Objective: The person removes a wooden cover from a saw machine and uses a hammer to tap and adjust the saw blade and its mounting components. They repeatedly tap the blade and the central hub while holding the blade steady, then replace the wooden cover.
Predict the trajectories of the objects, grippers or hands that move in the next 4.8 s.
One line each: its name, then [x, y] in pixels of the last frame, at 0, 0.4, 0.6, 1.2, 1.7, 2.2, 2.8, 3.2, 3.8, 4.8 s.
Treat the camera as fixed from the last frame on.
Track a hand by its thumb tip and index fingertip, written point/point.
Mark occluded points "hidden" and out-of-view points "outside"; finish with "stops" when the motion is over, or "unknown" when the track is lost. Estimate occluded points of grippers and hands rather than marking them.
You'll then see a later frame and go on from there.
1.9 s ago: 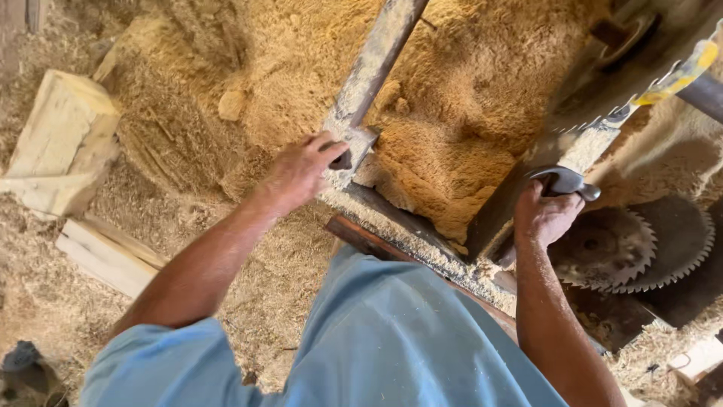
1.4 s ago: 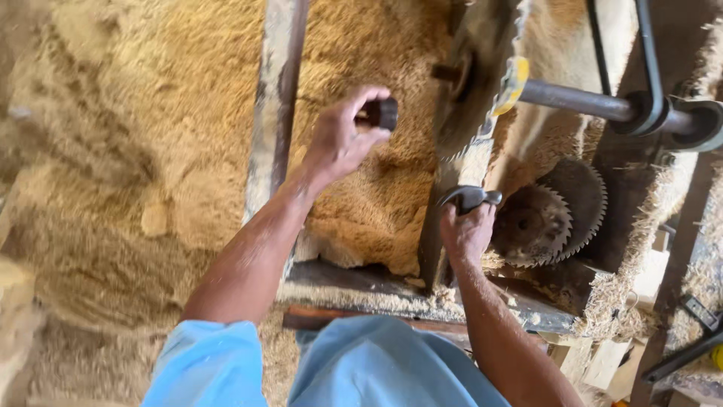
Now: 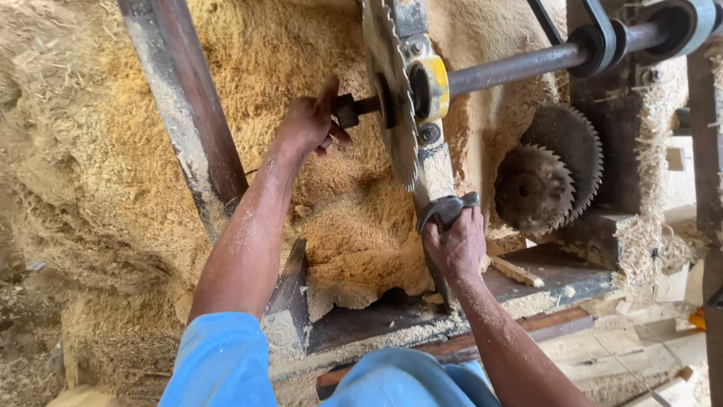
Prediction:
claw hammer: [446, 210] [446, 210] [446, 208] [447, 211] [448, 209] [449, 211] [438, 211] [437, 209] [432, 203] [441, 206]
left hand: [333, 80]/[347, 110] [342, 97]/[340, 78] [336, 91]/[341, 91] [320, 84]/[324, 74] [330, 98]/[340, 98] [361, 107]/[354, 84] [328, 87]/[349, 104] [341, 85]/[347, 91] [342, 90]/[340, 75] [350, 101]/[343, 72]
right hand: [434, 229]/[463, 207] [433, 227]/[461, 209] [433, 225]/[459, 206] [434, 228]/[459, 206] [435, 228]/[461, 212] [436, 227]/[461, 214] [425, 227]/[455, 208] [423, 224]/[452, 207] [421, 223]/[445, 212] [427, 219]/[456, 200]

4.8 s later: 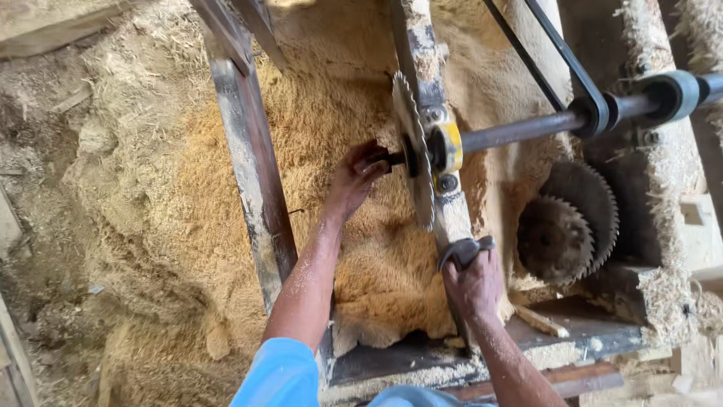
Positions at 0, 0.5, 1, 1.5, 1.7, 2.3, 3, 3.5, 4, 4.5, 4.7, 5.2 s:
claw hammer: [463, 251] [467, 249] [464, 243] stops
left hand: [382, 157]/[377, 134] [372, 146]/[391, 166] [387, 156]/[386, 121] [403, 155]/[399, 140] [384, 153]/[388, 146] [375, 144]/[387, 155] [370, 138]/[390, 143] [374, 140]/[384, 144] [397, 144]/[402, 140] [368, 143]/[395, 163] [395, 134]/[399, 142] [373, 143]/[386, 151]

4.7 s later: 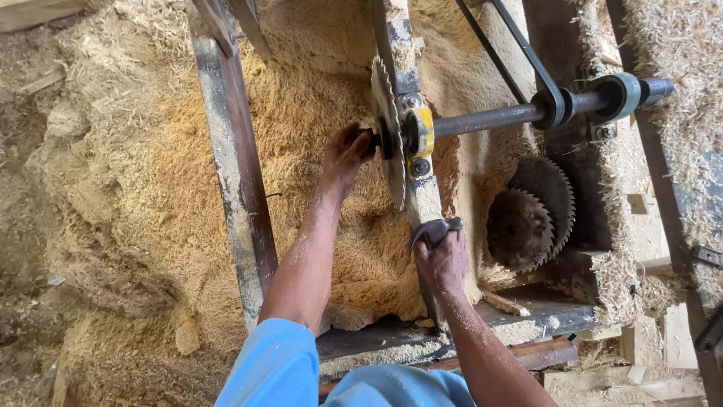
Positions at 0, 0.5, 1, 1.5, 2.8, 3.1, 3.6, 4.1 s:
left hand: [374, 116]/[377, 126] [353, 129]/[366, 139] [355, 122]/[372, 141] [378, 130]/[378, 111] [353, 122]/[372, 135] [349, 131]/[361, 158] [377, 126]/[365, 117] [363, 145]/[381, 117]
right hand: [419, 244]/[445, 227] [419, 243]/[444, 229] [419, 243]/[446, 229] [419, 244]/[447, 225] [414, 234]/[429, 228] [418, 242]/[432, 234] [422, 245]/[446, 231] [420, 239]/[447, 224]

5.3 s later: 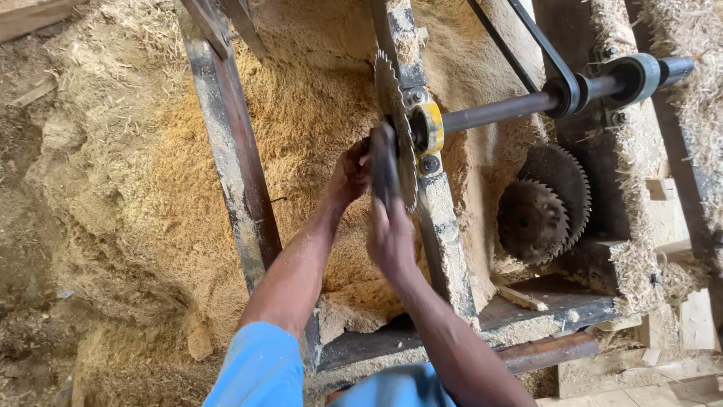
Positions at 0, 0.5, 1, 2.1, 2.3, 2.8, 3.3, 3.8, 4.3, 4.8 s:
claw hammer: [384, 164] [399, 279] [394, 224] [334, 191] [328, 305] [382, 263] [403, 282] [507, 312] [496, 311] [461, 306]
left hand: [385, 151]/[391, 136] [358, 128]/[388, 154] [392, 156]/[384, 136] [391, 164]/[380, 144] [388, 156]/[388, 128] [382, 156]/[381, 138] [378, 156]/[361, 128] [375, 144]/[373, 127] [366, 118]/[378, 138] [384, 147]/[381, 131]
right hand: [375, 205]/[372, 219] [410, 309]/[413, 311] [399, 264]/[401, 264] [351, 258]/[357, 251] [352, 322]/[356, 302] [398, 233]/[379, 248] [419, 304]/[423, 298] [503, 338]/[504, 324] [495, 336]/[495, 330] [463, 328]/[455, 314]

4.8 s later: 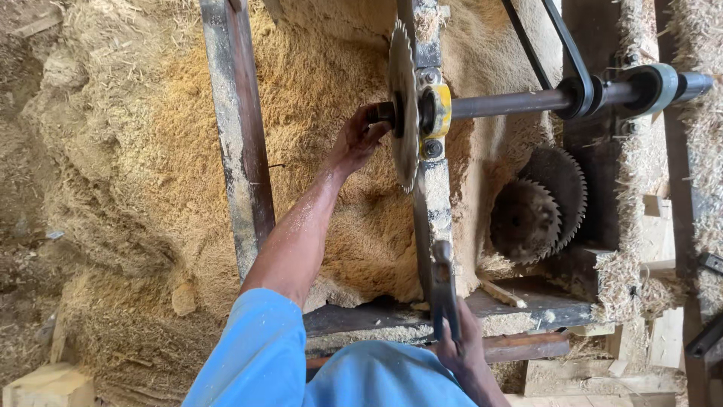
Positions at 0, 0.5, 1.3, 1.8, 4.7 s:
claw hammer: [444, 292] [383, 137] [335, 182] [356, 235] hidden
wooden prop stick: [235, 6] [235, 6] [235, 6] [235, 6] outside
left hand: [390, 124]/[390, 107] [380, 131]/[384, 120] [381, 123]/[391, 114] [381, 191]/[378, 174] outside
right hand: [442, 313]/[437, 299] [369, 168]/[365, 191] [350, 210]/[352, 211] [375, 286]/[383, 290] unknown

